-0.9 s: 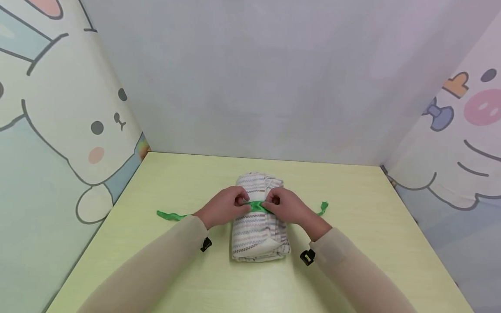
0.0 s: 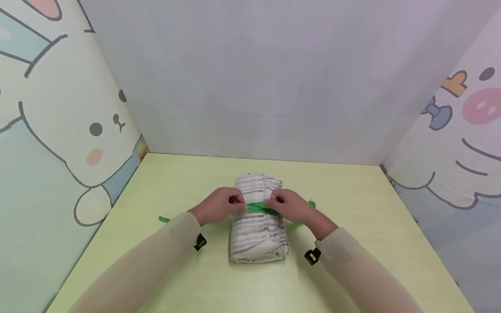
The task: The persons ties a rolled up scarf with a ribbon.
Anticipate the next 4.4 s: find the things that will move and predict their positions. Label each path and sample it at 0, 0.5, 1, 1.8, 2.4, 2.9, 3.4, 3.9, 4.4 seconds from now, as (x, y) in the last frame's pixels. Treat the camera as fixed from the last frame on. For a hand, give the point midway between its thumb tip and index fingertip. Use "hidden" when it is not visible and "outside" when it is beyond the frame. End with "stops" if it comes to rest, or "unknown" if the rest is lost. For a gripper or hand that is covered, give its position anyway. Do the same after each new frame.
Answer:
left hand: (244, 210) (237, 212) (229, 213) (215, 218) (202, 214) (189, 219) (181, 218) (181, 219) (188, 223)
right hand: (271, 207) (278, 210) (286, 210) (295, 217) (314, 215) (328, 214) (332, 217) (331, 219) (324, 223)

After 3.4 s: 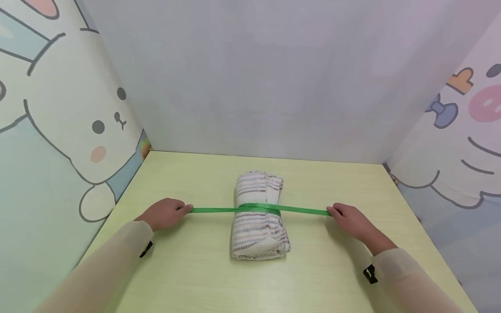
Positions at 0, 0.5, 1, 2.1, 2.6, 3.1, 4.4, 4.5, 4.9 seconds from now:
left hand: (183, 215) (183, 217) (190, 220) (222, 223) (226, 225) (223, 219) (223, 204) (224, 201) (225, 196)
right hand: (333, 216) (333, 218) (325, 222) (292, 227) (285, 222) (291, 217) (296, 201) (295, 198) (295, 194)

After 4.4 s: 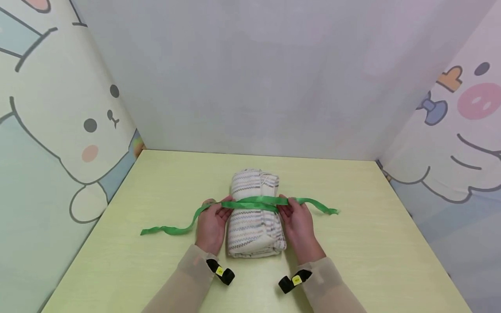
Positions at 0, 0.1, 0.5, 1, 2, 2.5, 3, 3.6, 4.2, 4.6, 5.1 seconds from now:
green satin ribbon: (255, 203) (255, 202) (255, 202) (254, 202) (254, 202) (254, 205) (254, 207) (248, 210) (246, 206) stops
left hand: (218, 203) (220, 200) (220, 195) (220, 193) (211, 194) (216, 191) (234, 191) (247, 186) (243, 183) stops
right hand: (291, 198) (290, 195) (291, 192) (294, 193) (296, 194) (291, 192) (276, 192) (255, 187) (241, 196) (247, 196) (251, 198)

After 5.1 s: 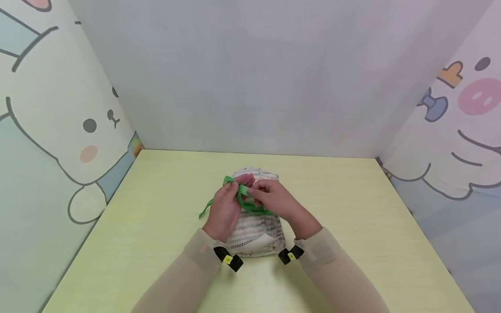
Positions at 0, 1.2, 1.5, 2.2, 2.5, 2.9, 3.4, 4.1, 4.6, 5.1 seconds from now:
green satin ribbon: (247, 204) (250, 201) (252, 204) (256, 202) (258, 192) (256, 193) (252, 196) (250, 199) (250, 198) (253, 193)
left hand: (241, 179) (249, 187) (252, 195) (253, 197) (254, 199) (252, 197) (249, 195) (242, 191) stops
right hand: (249, 197) (254, 201) (252, 189) (259, 190) (265, 184) (265, 178) (256, 195) (255, 204) (253, 197) (259, 187)

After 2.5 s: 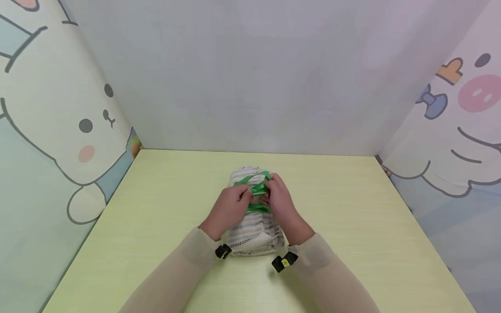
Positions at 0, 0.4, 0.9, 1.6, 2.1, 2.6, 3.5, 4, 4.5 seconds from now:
green satin ribbon: (258, 191) (255, 192) (252, 195) (249, 199) (249, 198) (253, 192) (256, 200) (254, 201) (253, 197)
left hand: (253, 198) (251, 196) (248, 194) (241, 190) (243, 192) (240, 193) (246, 195) (239, 196) (225, 190)
right hand: (264, 183) (264, 177) (255, 194) (255, 203) (252, 197) (259, 186) (280, 190) (293, 190) (305, 188)

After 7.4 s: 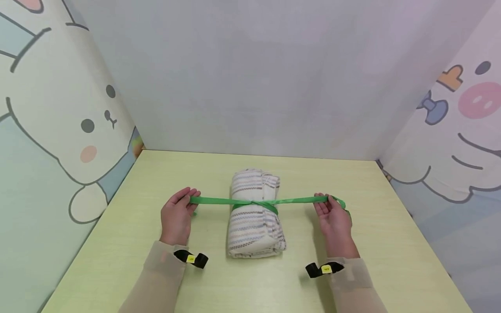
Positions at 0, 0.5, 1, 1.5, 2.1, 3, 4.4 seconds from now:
left hand: (187, 192) (176, 190) (178, 204) (178, 212) (207, 200) (240, 210) (228, 207)
right hand: (332, 195) (344, 191) (346, 202) (354, 203) (315, 192) (268, 203) (287, 209)

